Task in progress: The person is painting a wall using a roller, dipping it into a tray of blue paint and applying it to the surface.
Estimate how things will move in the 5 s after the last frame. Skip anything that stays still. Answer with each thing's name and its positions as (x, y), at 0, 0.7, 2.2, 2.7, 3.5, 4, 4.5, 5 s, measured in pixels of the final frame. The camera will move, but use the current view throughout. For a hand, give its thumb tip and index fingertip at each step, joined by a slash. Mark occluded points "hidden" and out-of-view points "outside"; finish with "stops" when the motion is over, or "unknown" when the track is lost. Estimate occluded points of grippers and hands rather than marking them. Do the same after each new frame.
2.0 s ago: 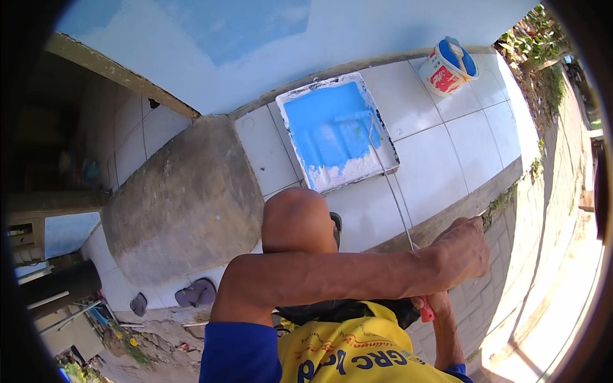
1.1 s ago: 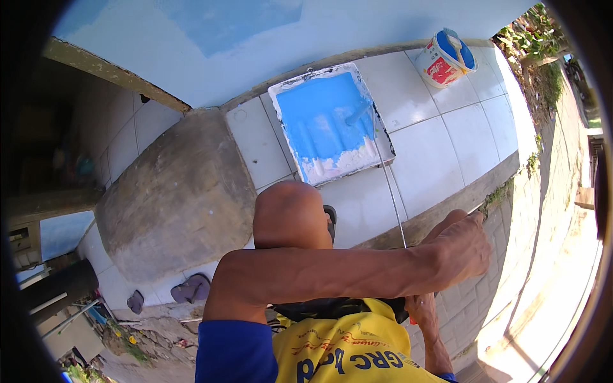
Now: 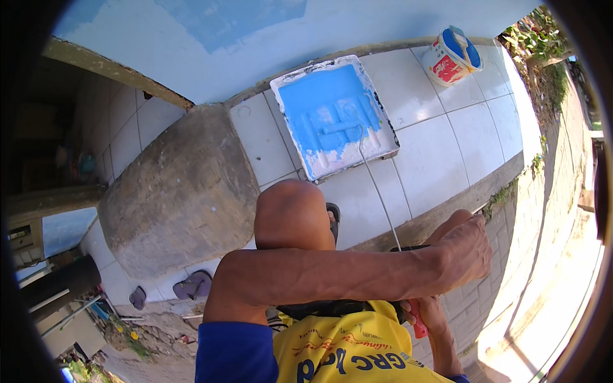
long paint roller with red handle: (383, 206) (384, 195) (393, 203) (400, 205) (403, 209) (241, 198) (166, 186) (154, 161)
left hand: (453, 251)/(450, 254) (458, 255)/(457, 254) (263, 309)/(255, 304) (329, 326)/(321, 321) (249, 342)/(243, 338) (377, 338)/(387, 337) (334, 350)/(347, 351) (311, 364)/(322, 361)
right hand: (413, 285)/(404, 288) (415, 275)/(405, 277) (411, 263)/(408, 273) (416, 263)/(413, 271) (414, 275)/(405, 282) (302, 264)/(299, 263) (223, 238)/(230, 238) (205, 212)/(215, 213)

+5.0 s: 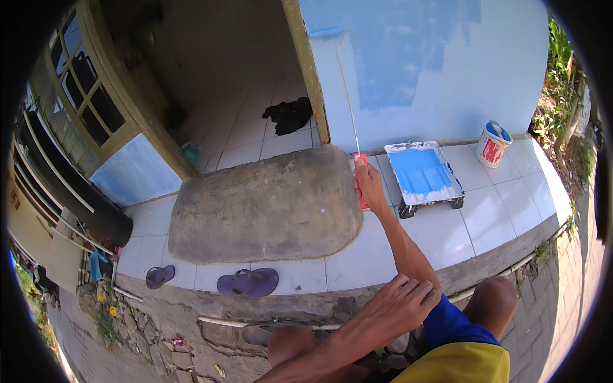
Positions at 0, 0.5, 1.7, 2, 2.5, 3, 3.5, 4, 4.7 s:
long paint roller with red handle: (351, 115) (355, 130) (355, 123) (356, 126) (364, 106) (370, 135) (372, 168) (374, 193) (352, 137)
right hand: (361, 160)/(357, 176) (363, 175)/(360, 191) (364, 170)/(361, 185) (365, 175)/(361, 188) (372, 155)/(367, 169) (378, 178)/(374, 195) (379, 209)/(377, 224) (380, 228)/(379, 242) (369, 189)/(363, 198)

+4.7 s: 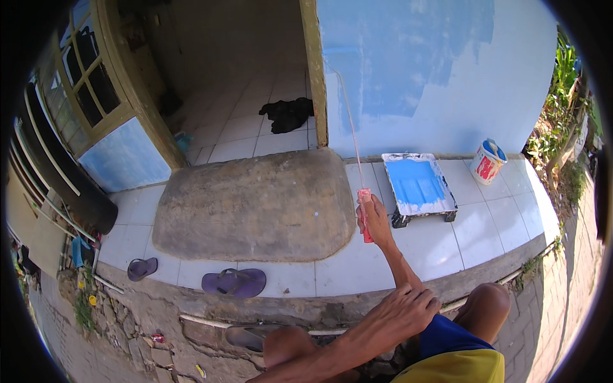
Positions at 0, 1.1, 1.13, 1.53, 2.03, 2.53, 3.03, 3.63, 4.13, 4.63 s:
long paint roller with red handle: (354, 142) (346, 99) (346, 94) (353, 79) (351, 141) (348, 127) (349, 166) (353, 171) (352, 177) (354, 178)
left hand: (417, 313)/(432, 301) (416, 310)/(425, 299) (416, 310)/(425, 299) (419, 302)/(432, 282) (421, 308)/(432, 286) (417, 308)/(430, 287) stops
right hand: (367, 196)/(359, 204) (357, 143)/(348, 155) (358, 138)/(348, 150) (366, 122)/(356, 136) (362, 188)/(355, 201) (359, 176)/(353, 191) (360, 210)/(353, 222) (361, 213)/(356, 227) (361, 219)/(354, 231) (366, 219)/(360, 232)

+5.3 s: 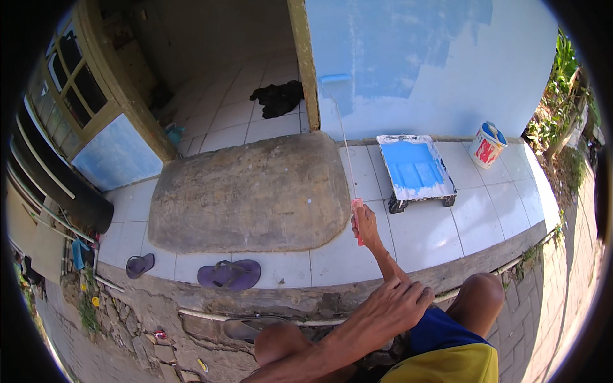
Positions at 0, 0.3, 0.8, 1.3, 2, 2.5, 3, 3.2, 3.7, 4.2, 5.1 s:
long paint roller with red handle: (348, 155) (348, 161) (345, 154) (344, 154) (350, 184) (344, 174) (341, 175) (341, 184) (341, 189) (343, 189) (340, 178)
right hand: (360, 201)/(354, 213) (358, 204)/(352, 218) (356, 198)/(349, 211) (357, 198)/(351, 212) (357, 220)/(353, 233) (354, 213)/(350, 228) (350, 215)/(346, 229) (348, 219)/(344, 232) (347, 222)/(344, 236) (349, 220)/(347, 235) (347, 208)/(344, 226)

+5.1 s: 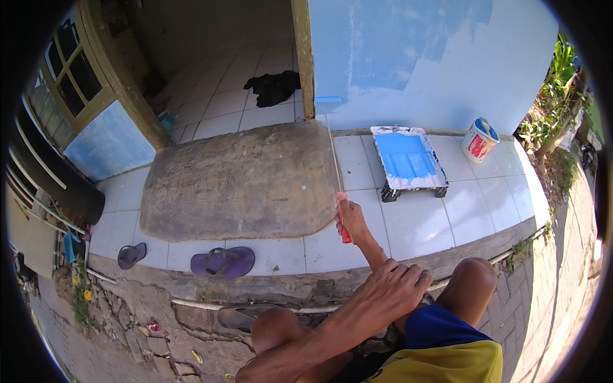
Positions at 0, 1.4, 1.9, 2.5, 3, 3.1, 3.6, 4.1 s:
long paint roller with red handle: (335, 165) (338, 168) (334, 165) (335, 152) (349, 143) (355, 152) (365, 101) (364, 121)
right hand: (341, 194)/(339, 212) (343, 197)/(340, 213) (339, 193)/(335, 209) (339, 181)/(335, 198) (361, 192)/(352, 205) (368, 198)/(358, 210) (378, 147)/(366, 162) (378, 162)/(368, 178)

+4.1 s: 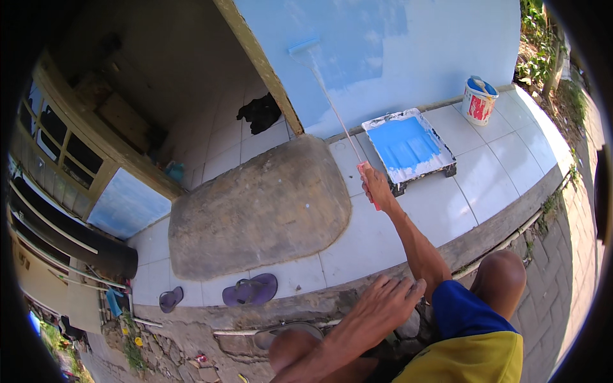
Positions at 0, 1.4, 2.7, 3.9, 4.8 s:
long paint roller with red handle: (343, 124) (357, 162) (346, 116) (359, 140) (351, 133)
right hand: (368, 163)/(364, 181) (375, 203)/(375, 215) (366, 163)/(368, 179) (377, 181)/(381, 198) (369, 178)/(372, 188)

